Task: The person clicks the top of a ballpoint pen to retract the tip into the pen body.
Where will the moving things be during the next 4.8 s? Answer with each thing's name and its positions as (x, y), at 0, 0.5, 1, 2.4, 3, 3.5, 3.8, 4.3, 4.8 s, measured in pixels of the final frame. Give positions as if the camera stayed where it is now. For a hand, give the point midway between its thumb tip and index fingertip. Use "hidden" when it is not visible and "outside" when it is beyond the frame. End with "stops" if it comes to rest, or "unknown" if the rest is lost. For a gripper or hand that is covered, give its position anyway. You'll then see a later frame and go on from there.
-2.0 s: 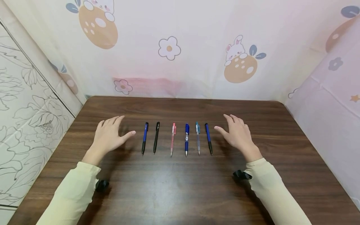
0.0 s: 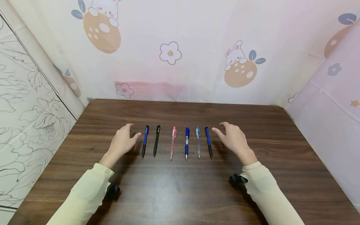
blue pen with black grip: (145, 141) (145, 141) (145, 141) (145, 140) (145, 140) (147, 138) (151, 138) (161, 138) (168, 140)
left hand: (141, 130) (144, 134) (147, 138) (149, 142) (149, 142) (151, 141) (154, 140) (166, 140) (173, 142)
right hand: (223, 127) (220, 128) (217, 127) (209, 125) (205, 127) (203, 127) (201, 127) (198, 128) (196, 129)

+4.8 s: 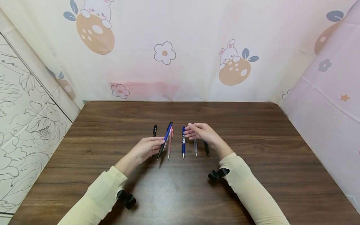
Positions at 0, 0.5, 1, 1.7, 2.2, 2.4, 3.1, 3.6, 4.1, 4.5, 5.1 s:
blue pen with black grip: (165, 140) (169, 142) (173, 142) (178, 144) stops
left hand: (170, 141) (174, 143) (178, 143) (183, 145) stops
right hand: (192, 127) (190, 126) (188, 124) (185, 124) (185, 124) (185, 123) (186, 124) (184, 124) stops

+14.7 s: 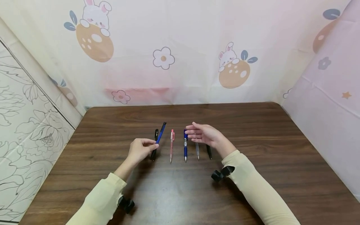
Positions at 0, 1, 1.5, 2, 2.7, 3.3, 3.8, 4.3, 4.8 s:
blue pen with black grip: (158, 141) (144, 143) (141, 146) stops
left hand: (162, 145) (149, 147) (146, 149) (145, 150) (146, 148) (157, 146) (161, 147) stops
right hand: (195, 126) (199, 128) (196, 130) (195, 131) (195, 130) (191, 131) (190, 132) (189, 131) (187, 132)

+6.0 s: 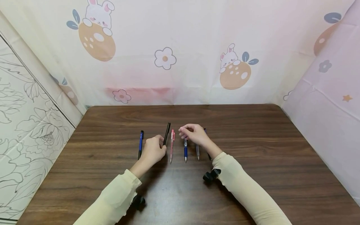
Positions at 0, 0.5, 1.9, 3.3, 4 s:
black ballpoint pen: (165, 140) (171, 140) (175, 143) (178, 142) (180, 143)
left hand: (169, 145) (174, 146) (180, 149) (184, 149) (185, 150)

